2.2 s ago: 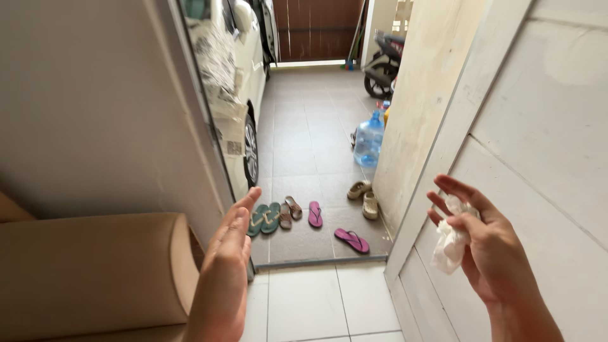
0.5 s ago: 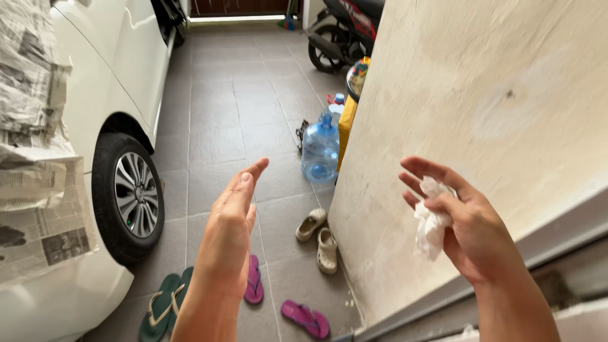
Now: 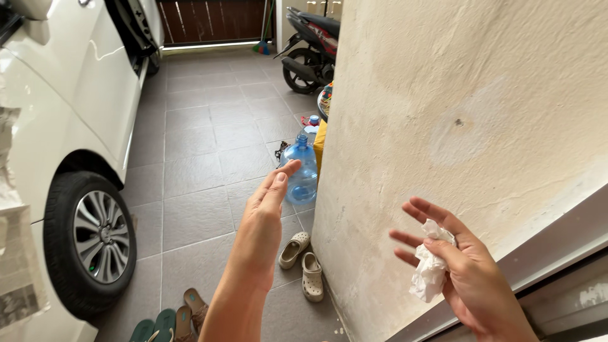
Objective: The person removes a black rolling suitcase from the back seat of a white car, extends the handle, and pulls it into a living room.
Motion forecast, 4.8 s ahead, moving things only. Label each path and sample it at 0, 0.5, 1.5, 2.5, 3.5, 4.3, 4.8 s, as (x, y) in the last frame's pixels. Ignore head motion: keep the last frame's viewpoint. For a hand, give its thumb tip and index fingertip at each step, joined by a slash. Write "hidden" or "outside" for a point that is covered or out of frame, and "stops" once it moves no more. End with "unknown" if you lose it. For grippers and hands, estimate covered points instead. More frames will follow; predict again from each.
crumpled white tissue: (431, 262) (431, 261) (270, 235) (182, 166) (119, 233) (196, 191) (315, 137)
left hand: (279, 178)/(298, 162) (278, 194)/(296, 181) outside/(59, 264) outside outside outside (169, 189)/(187, 172)
right hand: (427, 239)/(416, 206) (426, 222)/(405, 231) (259, 221)/(247, 201) (143, 153)/(114, 128) (93, 250)/(62, 207) (184, 187)/(162, 170) (309, 131)/(299, 112)

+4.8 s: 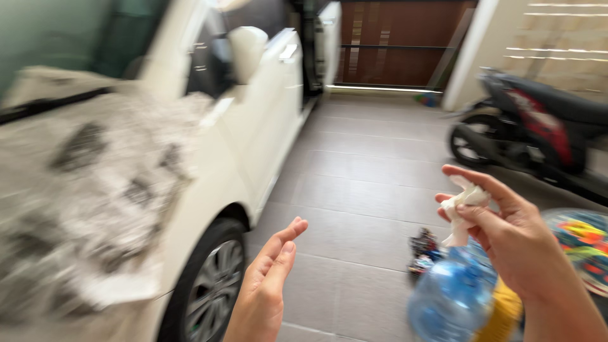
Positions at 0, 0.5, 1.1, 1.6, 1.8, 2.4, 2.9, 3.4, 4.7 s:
crumpled white tissue: (463, 206) (600, 150) outside outside outside outside hidden hidden hidden
left hand: (290, 243)/(309, 221) (433, 163)/(447, 159) (508, 100)/(523, 104) (597, 87)/outside outside outside (529, 70)/(534, 77) (422, 73)/(417, 74) (361, 26)/(357, 24)
right hand: (459, 201)/(447, 172) (605, 155)/outside outside outside outside outside outside/(606, 84) (497, 86)/(491, 82) (387, 28)/(378, 26)

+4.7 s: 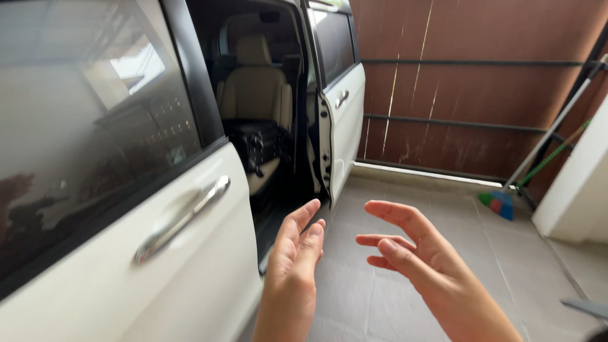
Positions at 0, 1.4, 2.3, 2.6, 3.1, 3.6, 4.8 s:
black rolling suitcase: (255, 143) (255, 143) (255, 143) (255, 143) (255, 143) (235, 103) (250, 117)
left hand: (314, 230)/(318, 202) (277, 93)/(274, 91) (244, 57)/(239, 63) (240, 60)/(236, 67) (224, 78)/(216, 85) (213, 101)/(197, 106) (213, 107)/(202, 120)
right hand: (389, 240)/(373, 213) (303, 83)/(300, 78) (283, 44)/(277, 45) (270, 47)/(263, 48) (247, 63)/(241, 66) (242, 86)/(242, 88) (258, 98)/(270, 106)

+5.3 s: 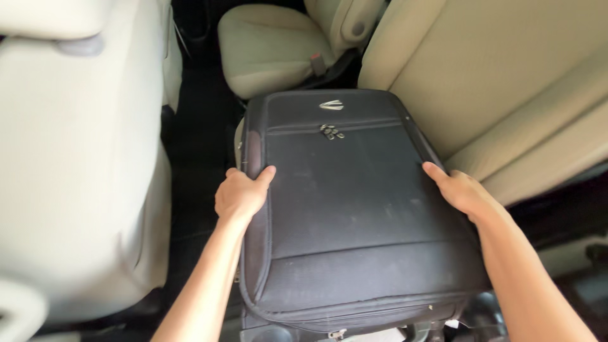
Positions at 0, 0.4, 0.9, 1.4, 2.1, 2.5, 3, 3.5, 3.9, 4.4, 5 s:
black rolling suitcase: (353, 219) (350, 204) (336, 191) (338, 207) (362, 231) (378, 248) (376, 264) (370, 270) (370, 261) (375, 238) (378, 219)
left hand: (272, 167)/(242, 181) (268, 172)/(238, 185) (260, 180)/(230, 197) (265, 170)/(217, 179) (319, 144)/(292, 112) (358, 133)/(345, 131) (354, 155)/(344, 144) (341, 157)/(335, 151) (335, 155)/(331, 151) (334, 149)/(329, 142) (343, 172)/(330, 148)
right hand: (427, 163)/(450, 176) (426, 166)/(440, 180) (407, 165)/(433, 156) (382, 157)/(422, 131) (355, 142)/(368, 110) (381, 140)/(375, 134) (367, 159)/(367, 157) (352, 162)/(363, 160) (345, 155)/(361, 156) (346, 148)/(367, 151) (364, 171)/(371, 145)

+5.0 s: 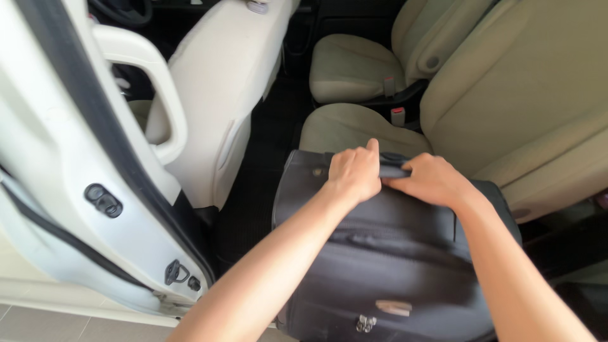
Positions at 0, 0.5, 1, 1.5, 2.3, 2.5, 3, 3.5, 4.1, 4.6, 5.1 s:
black rolling suitcase: (394, 249) (384, 264) (295, 313) outside outside outside outside outside outside outside outside
left hand: (370, 177)/(367, 155) (361, 220)/(359, 182) (300, 260)/(300, 225) (230, 310)/(233, 286) outside outside outside outside outside outside outside
right hand: (387, 183)/(405, 169) (374, 235)/(397, 229) (308, 283)/(346, 281) (230, 336)/(267, 335) outside outside outside outside outside outside outside

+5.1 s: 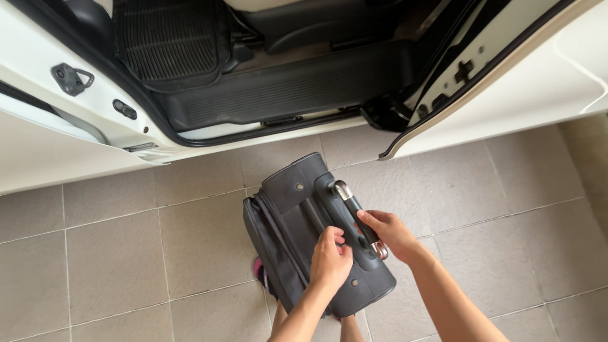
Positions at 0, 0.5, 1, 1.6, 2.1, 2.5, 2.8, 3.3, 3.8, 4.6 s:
black rolling suitcase: (315, 237) (322, 240) (353, 237) (367, 235) (372, 233) (380, 239) (389, 246) (396, 260) (413, 273) (439, 304)
left hand: (347, 245)/(341, 234) (360, 209)/(365, 206) (411, 203)/(408, 194) (420, 191)/(427, 194) (440, 184)/(435, 188) (456, 191)/(449, 196) (479, 192)/(464, 197) (462, 186)/(489, 209) (479, 179)/(541, 206) (560, 160)/outside
right hand: (360, 212)/(355, 223) (379, 201)/(369, 208) (424, 191)/(407, 206) (446, 190)/(426, 196) (444, 189)/(427, 193) (457, 197)/(438, 199) (482, 197)/(456, 202) (532, 193)/(482, 215) outside/(527, 208) outside/(597, 196)

